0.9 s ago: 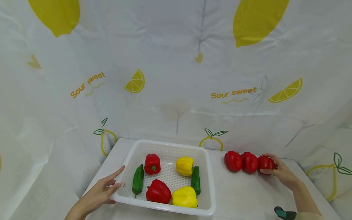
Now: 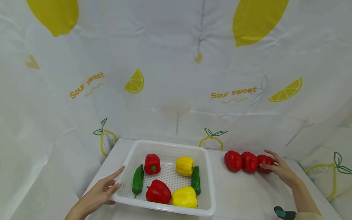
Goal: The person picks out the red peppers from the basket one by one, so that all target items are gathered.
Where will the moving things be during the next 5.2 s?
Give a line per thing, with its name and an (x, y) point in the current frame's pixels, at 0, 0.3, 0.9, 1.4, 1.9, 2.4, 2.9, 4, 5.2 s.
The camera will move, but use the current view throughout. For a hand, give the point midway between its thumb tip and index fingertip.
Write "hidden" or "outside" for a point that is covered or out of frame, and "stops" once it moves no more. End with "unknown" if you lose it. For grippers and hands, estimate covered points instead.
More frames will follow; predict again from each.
red bell pepper: (152, 164) (152, 164) (152, 164) (152, 164) (152, 164) (152, 164) (152, 164) (152, 164) (153, 171)
right hand: (269, 157) (271, 152) (258, 145) (235, 142) (210, 142) (186, 143) (173, 146) (157, 160) (156, 168)

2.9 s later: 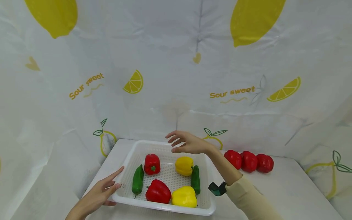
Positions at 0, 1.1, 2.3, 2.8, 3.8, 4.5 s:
red bell pepper: (152, 164) (152, 164) (152, 171) (155, 158) (176, 144) (192, 145)
right hand: (173, 146) (156, 160) (155, 168) (158, 155) (180, 143) (191, 140)

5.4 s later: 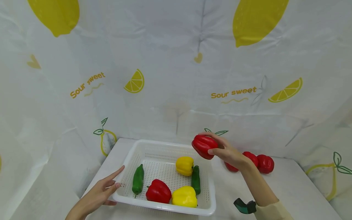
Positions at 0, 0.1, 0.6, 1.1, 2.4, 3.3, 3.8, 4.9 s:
red bell pepper: (205, 147) (206, 146) (207, 147) (209, 148) (234, 156) (237, 176) (237, 181) (237, 179)
right hand: (208, 146) (210, 146) (214, 147) (217, 145) (237, 154) (241, 177) (241, 181) (244, 176)

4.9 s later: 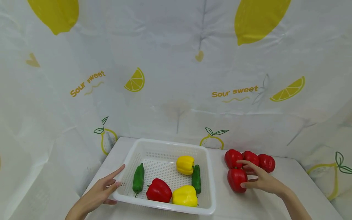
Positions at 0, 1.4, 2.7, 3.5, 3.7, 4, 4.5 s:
right hand: (245, 175) (211, 164) (165, 175) (161, 196) (163, 197) (164, 195) (165, 193)

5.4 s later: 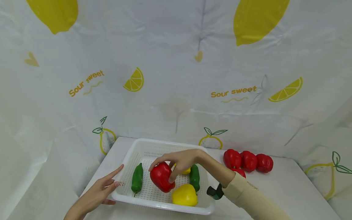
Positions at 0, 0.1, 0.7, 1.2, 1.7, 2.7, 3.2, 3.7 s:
red bell pepper: (162, 177) (164, 176) (176, 161) (195, 151) (220, 153) (256, 170) (256, 178) (255, 180)
right hand: (164, 179) (166, 177) (179, 163) (197, 154) (222, 155) (259, 172) (259, 179) (260, 180)

